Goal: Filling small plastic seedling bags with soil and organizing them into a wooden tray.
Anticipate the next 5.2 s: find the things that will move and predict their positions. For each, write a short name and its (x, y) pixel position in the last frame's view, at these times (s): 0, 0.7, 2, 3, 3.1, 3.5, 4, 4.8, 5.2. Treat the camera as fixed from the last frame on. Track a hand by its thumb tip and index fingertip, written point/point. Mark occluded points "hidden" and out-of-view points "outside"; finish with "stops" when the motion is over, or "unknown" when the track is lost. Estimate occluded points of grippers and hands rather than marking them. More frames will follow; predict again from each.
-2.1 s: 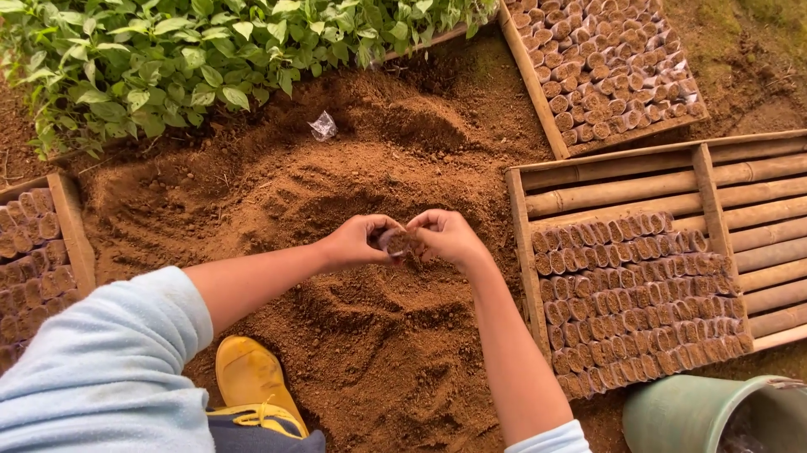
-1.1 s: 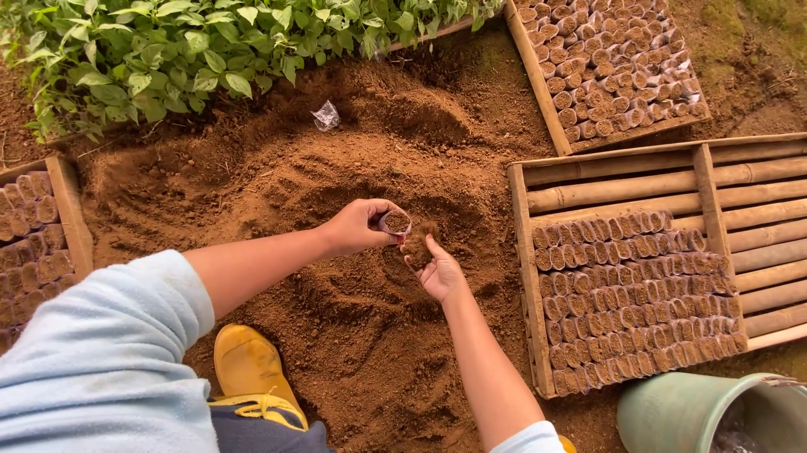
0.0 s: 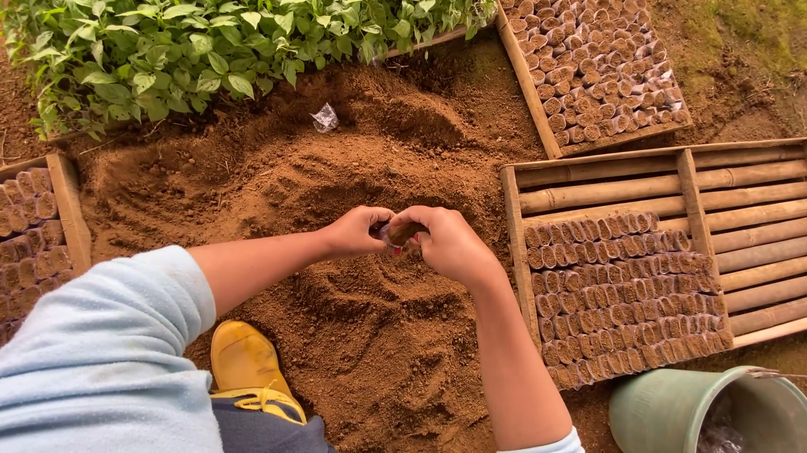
small plastic seedling bag with soil: (388, 234) (387, 233) (389, 231) (395, 237) (398, 236) (393, 239) (395, 238) (394, 239) (405, 241)
left hand: (401, 256)/(398, 238) (398, 257)/(400, 235) (386, 253)/(398, 233) (403, 258)/(411, 234) (398, 257)/(409, 232) (390, 259)/(406, 237) (399, 262)/(406, 239) (389, 257)/(405, 236) (397, 258)/(417, 222)
right hand: (416, 241)/(389, 232) (399, 253)/(391, 242) (395, 235)/(408, 202) (398, 246)/(397, 221) (401, 239)/(400, 217) (402, 248)/(404, 213) (396, 255)/(403, 210) (389, 234)/(388, 222) (398, 239)/(398, 228)

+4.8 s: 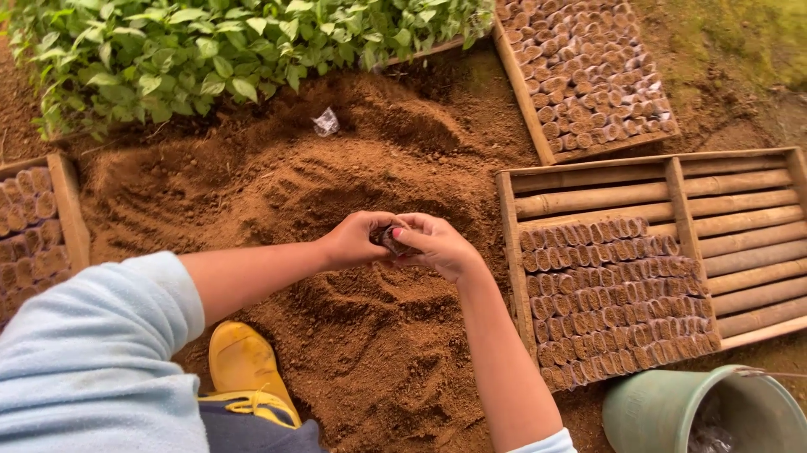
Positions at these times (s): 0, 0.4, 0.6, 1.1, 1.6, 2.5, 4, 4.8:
small plastic seedling bag with soil: (395, 239) (405, 241) (411, 239) (412, 234) (418, 227) (411, 226) (418, 232) (405, 232)
left hand: (390, 257)/(405, 237) (398, 257)/(417, 222) (401, 240)/(405, 234) (408, 238)/(403, 234) (411, 240)/(408, 236) (413, 246)/(414, 218) (409, 234)/(415, 233) (407, 253)/(410, 220)
right hand: (390, 234)/(388, 222) (398, 238)/(398, 228) (403, 240)/(403, 231) (401, 235)/(402, 228) (409, 228)/(408, 213) (412, 232)/(413, 208) (406, 239)/(412, 213) (407, 237)/(417, 207)

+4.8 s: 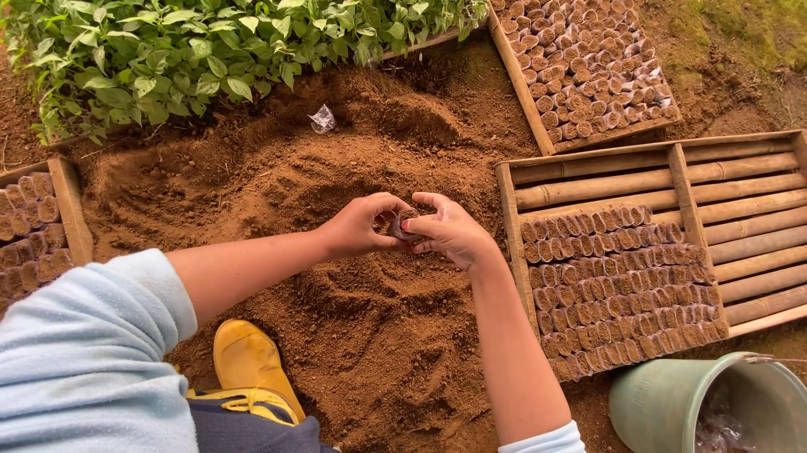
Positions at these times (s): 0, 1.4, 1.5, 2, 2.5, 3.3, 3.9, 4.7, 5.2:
small plastic seedling bag with soil: (403, 226) (404, 236) (402, 236) (380, 240) (376, 241) (385, 238) (385, 239) (392, 246) (389, 245)
left hand: (407, 247)/(409, 215) (406, 259)/(409, 233) (406, 258)/(410, 231) (387, 263)/(387, 235) (392, 265)/(392, 243) (391, 264)/(396, 237) stops
right hand: (405, 231)/(416, 201) (409, 269)/(409, 266) (404, 244)/(408, 255) (409, 253)/(414, 245) (403, 258)/(389, 247) (384, 231)/(403, 212) (381, 238)/(390, 218) (390, 239)/(391, 224) (388, 236)/(394, 220)

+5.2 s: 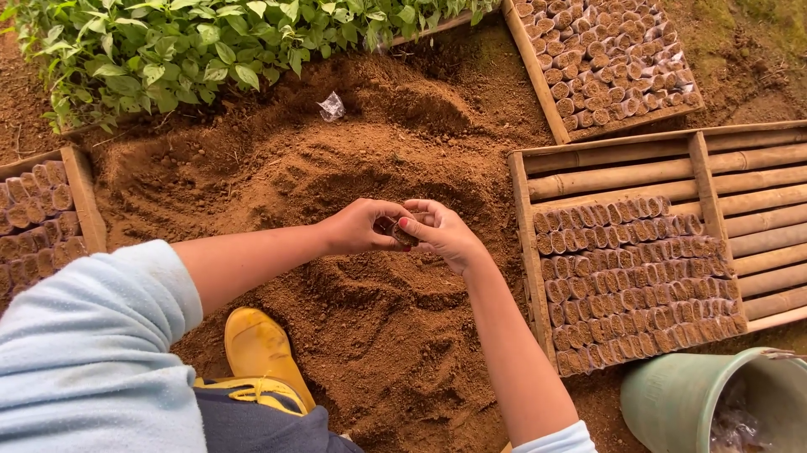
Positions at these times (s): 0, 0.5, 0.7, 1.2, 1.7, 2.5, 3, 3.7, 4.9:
small plastic seedling bag with soil: (400, 232) (402, 227) (405, 226) (408, 231) (407, 231) (409, 223) stops
left hand: (405, 248)/(412, 225) (411, 241)/(415, 224) (415, 234)/(415, 220) (412, 256)/(420, 222) (426, 253)/(434, 224) (430, 251)/(443, 224) (434, 252)/(449, 218) (432, 244)/(448, 212) (429, 252)/(439, 223)
right hand: (399, 222)/(405, 206) (398, 211)/(394, 210) (407, 206)/(397, 209) (407, 221)/(397, 217) (404, 220)/(397, 204) (405, 219)/(406, 193) (417, 208)/(417, 186) (412, 208)/(412, 185) (407, 209)/(410, 187)

